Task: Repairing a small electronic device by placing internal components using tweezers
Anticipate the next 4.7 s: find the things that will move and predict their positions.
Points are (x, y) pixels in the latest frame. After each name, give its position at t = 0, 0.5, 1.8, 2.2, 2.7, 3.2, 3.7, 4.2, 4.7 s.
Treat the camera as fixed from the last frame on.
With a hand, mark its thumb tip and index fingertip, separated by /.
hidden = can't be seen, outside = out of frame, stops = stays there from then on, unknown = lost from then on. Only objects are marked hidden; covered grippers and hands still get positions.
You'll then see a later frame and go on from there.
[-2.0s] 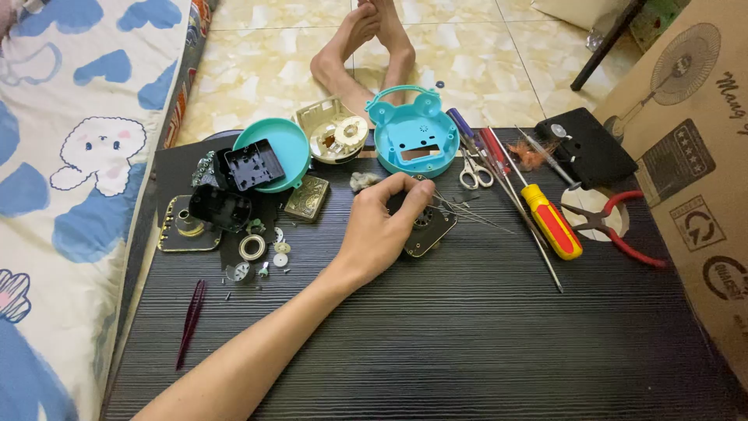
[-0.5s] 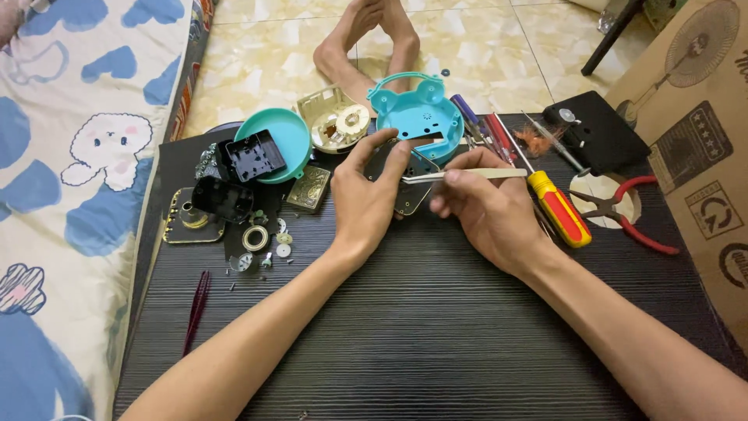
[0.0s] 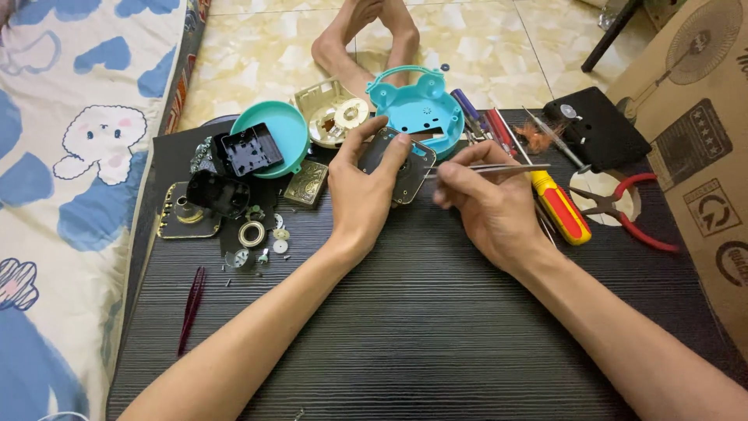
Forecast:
black square metal plate with motor coil: (399, 164) (406, 164) (419, 172) (416, 178) stops
silver tweezers: (487, 168) (484, 172) (495, 179) (477, 192) (473, 199) (471, 200) (473, 199) (473, 196) (476, 194)
left hand: (408, 134)/(389, 115) (392, 130)/(397, 119) (404, 139)/(412, 135) (411, 144)/(424, 137) (409, 141)/(422, 136) (410, 141)/(422, 138) stops
right hand: (447, 167)/(451, 158) (437, 171)/(449, 163) (433, 176)/(444, 173) (422, 190)/(437, 189) (423, 192)/(435, 193) stops

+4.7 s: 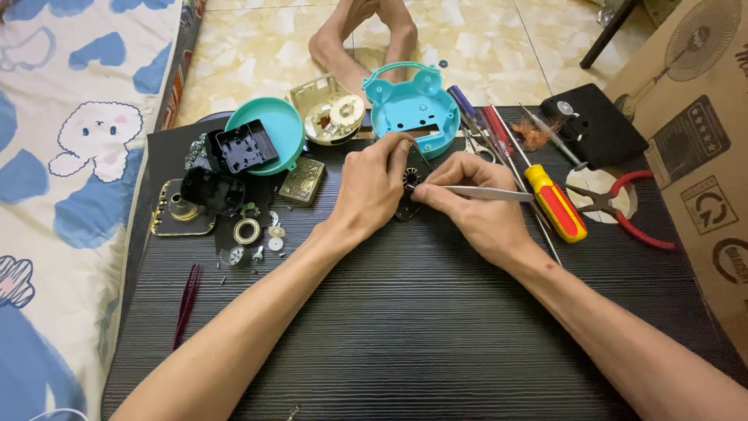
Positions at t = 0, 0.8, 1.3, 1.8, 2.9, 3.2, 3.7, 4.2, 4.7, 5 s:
black square metal plate with motor coil: (411, 179) (414, 177) (413, 178) (413, 179) (412, 179) (413, 177) (415, 163) (417, 177) (415, 185) (413, 186)
silver tweezers: (475, 192) (474, 190) (476, 191) (474, 191) (477, 186) (479, 185) (492, 178) (472, 204) stops
left hand: (406, 144)/(418, 140) (407, 144)/(419, 142) (406, 145)/(420, 142) (406, 145)/(421, 143) (404, 145)/(420, 143) (402, 141)/(420, 140) (384, 139)/(393, 131) (414, 143)/(424, 141) stops
right hand: (420, 194)/(431, 194) (421, 195)/(432, 195) (422, 196)/(433, 195) (421, 196)/(434, 198) (419, 191)/(432, 195) (422, 187)/(435, 190) (433, 164)/(454, 167) (420, 194)/(437, 196) (420, 197)/(433, 200) (420, 198)/(432, 200)

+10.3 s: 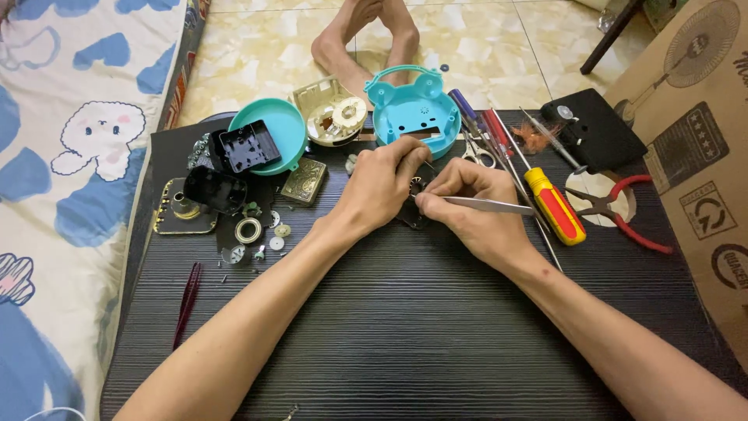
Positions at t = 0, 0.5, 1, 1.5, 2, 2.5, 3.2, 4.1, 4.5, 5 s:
silver tweezers: (477, 203) (478, 204) (486, 200) stops

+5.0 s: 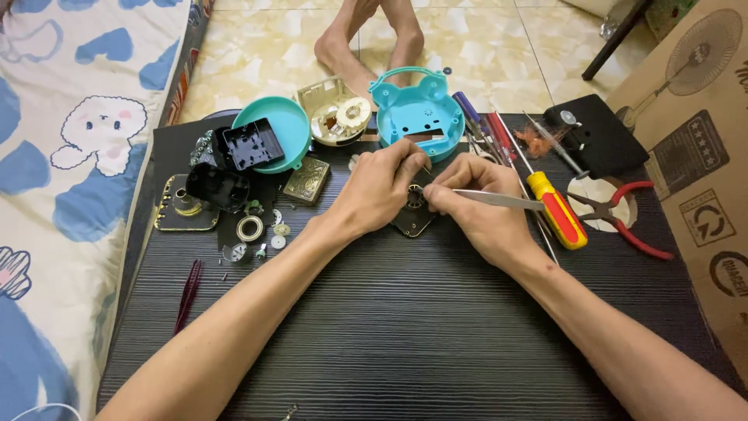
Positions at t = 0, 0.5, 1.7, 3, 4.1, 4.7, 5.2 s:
left hand: (420, 156)/(426, 162) (420, 155)/(427, 164) (419, 155)/(426, 164) (430, 170)/(437, 172) (431, 172)/(437, 177) stops

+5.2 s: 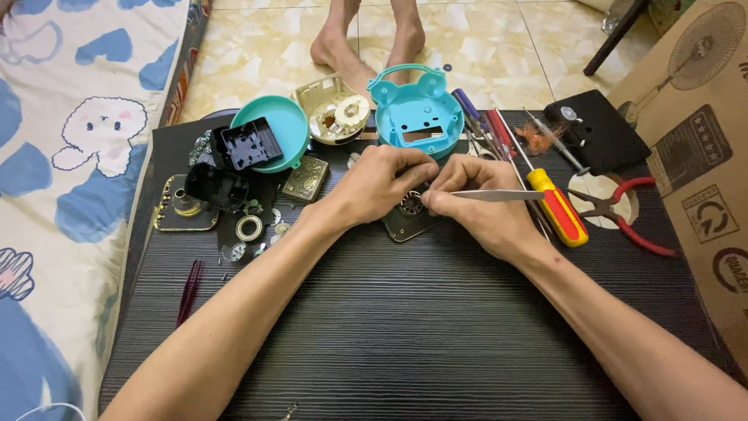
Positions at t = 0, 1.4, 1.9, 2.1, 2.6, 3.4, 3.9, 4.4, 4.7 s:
black square metal plate with motor coil: (410, 206) (411, 206) (415, 192) (414, 182) (406, 198) stops
left hand: (429, 171)/(435, 177) (430, 171)/(437, 175) (420, 166)/(429, 151) (411, 155)/(424, 141) (420, 159)/(416, 164) (420, 161)/(416, 167) (417, 159)/(413, 171) stops
right hand: (427, 201)/(439, 204) (431, 197)/(442, 202) (430, 190)/(447, 193) (429, 187)/(447, 184) (421, 200)/(438, 199) (421, 198)/(438, 199) (419, 198)/(432, 200) stops

